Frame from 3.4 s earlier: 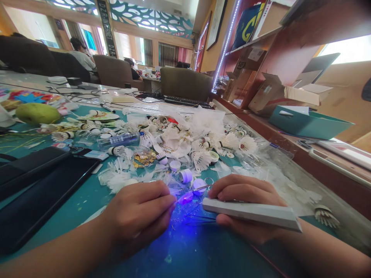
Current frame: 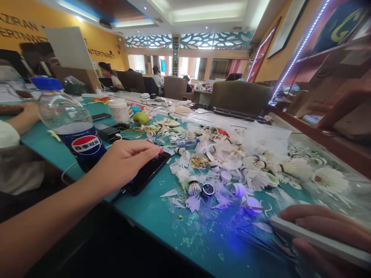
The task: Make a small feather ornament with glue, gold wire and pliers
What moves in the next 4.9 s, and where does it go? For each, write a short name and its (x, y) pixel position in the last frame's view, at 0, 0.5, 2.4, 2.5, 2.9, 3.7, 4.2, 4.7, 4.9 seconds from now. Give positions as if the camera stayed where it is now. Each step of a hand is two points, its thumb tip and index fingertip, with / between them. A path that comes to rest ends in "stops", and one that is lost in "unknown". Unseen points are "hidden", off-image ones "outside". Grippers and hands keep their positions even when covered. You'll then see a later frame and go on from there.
white UV curing pen lamp: (322, 243) (339, 244) (336, 266) (337, 268) (328, 264) (313, 256) (315, 258) (306, 255) (304, 254)
small feather ornament on wire stem: (209, 182) (190, 169) (237, 246) stops
black smartphone: (148, 171) (148, 171) (148, 171) (148, 171) (148, 171) (138, 177) (136, 183) stops
left hand: (162, 148)/(163, 154) (179, 173)/(185, 182) unknown
right hand: (292, 242)/(284, 227) (289, 230)/(292, 225) (283, 250)/(277, 234) (285, 249)/(276, 233) (283, 251)/(272, 232) (274, 247)/(268, 234) (275, 248)/(266, 232) (273, 249)/(262, 230) (272, 247)/(261, 231)

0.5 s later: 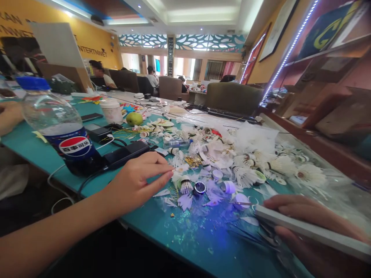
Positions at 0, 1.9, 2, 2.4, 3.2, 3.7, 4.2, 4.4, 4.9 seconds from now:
white UV curing pen lamp: (310, 231) (306, 250) (307, 251) (300, 248) (289, 243) (290, 244) (283, 242) (282, 242) (281, 241)
small feather ornament on wire stem: (180, 168) (225, 240) stops
black smartphone: (148, 157) (148, 157) (148, 157) (148, 157) (131, 180) (126, 187) (127, 185) stops
right hand: (270, 221)/(273, 217) (264, 239)/(258, 225) (265, 239)/(258, 224) (263, 240)/(255, 224) (257, 237)/(251, 226) (257, 238)/(250, 224) (256, 239)/(247, 223) stops

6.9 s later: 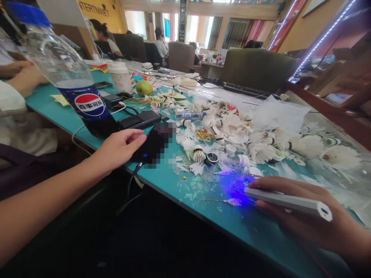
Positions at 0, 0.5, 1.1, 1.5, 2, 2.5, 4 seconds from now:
black smartphone: (152, 145) (152, 144) (144, 142) (144, 140) (144, 140) (144, 139) (146, 136)
left hand: (147, 139)/(144, 134) (152, 149)/(145, 134) (137, 146)/(135, 138) (138, 141)/(136, 139) unknown

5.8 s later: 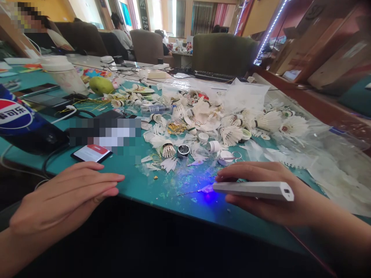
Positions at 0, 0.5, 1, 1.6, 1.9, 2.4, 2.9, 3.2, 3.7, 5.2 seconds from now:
white UV curing pen lamp: (253, 189) (255, 188) (254, 188) (274, 174) (264, 175) (272, 170) (302, 166) (269, 181) (226, 203) (229, 200)
small feather ornament on wire stem: (206, 189) (206, 189) (206, 189) (207, 189) (208, 190) (203, 174) (208, 158) (201, 152) (201, 150) (187, 127)
right hand: (226, 196)/(220, 184) (227, 196)/(221, 183) (225, 194)/(220, 183) (239, 174)/(237, 166) (230, 177)/(231, 170) (232, 177)/(234, 166) (245, 176)/(248, 166) (237, 184)/(232, 174) (228, 197)/(195, 184) (224, 199)/(213, 195)

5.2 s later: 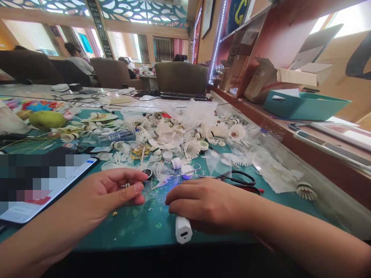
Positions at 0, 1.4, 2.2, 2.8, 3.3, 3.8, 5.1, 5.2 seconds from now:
white UV curing pen lamp: (183, 219) (176, 175) (208, 148) hidden hidden hidden (192, 166) (192, 166)
small white jar with foil seal: (176, 163) (176, 163) (176, 163) (176, 163) (175, 164) (174, 156) (175, 187) (175, 187)
left hand: (144, 183)/(143, 179) (127, 168)/(127, 169) (124, 169)/(128, 169) (136, 167)/(134, 158) (138, 170)/(138, 166) (139, 171)/(138, 165) (139, 174)/(139, 171) (140, 174)/(139, 170)
right hand: (175, 219)/(172, 217) (187, 182)/(163, 171) (215, 157)/(204, 159) (186, 173)/(177, 164) (175, 175)/(176, 176) (177, 176)/(169, 165) (173, 199)/(162, 181) (174, 195)/(162, 183)

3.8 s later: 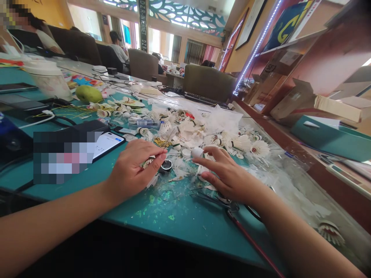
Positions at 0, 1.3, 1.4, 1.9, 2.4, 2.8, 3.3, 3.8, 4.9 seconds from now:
small feather ornament on wire stem: hidden hidden hidden hidden (180, 155) (183, 157) (202, 171) (216, 184) (200, 175)
small white jar with foil seal: (197, 154) (199, 184) (200, 184) (205, 187) (197, 187) (194, 191) (186, 197) (185, 192) (185, 195)
left hand: (168, 158)/(168, 152) (168, 161)/(167, 158) (169, 161)/(168, 157) (169, 163)/(168, 158) (169, 168)/(175, 169) (172, 176)/(177, 175) (176, 191)/(186, 194) (187, 201)/(195, 207) (182, 196)/(185, 204)
right hand: (200, 173)/(191, 161) (199, 194)/(186, 174) (201, 191)/(188, 176) (201, 192)/(189, 184) (195, 198)/(184, 181) (190, 205)/(187, 186) (184, 213)/(185, 189) (190, 201)/(190, 201) (185, 189)/(191, 197)

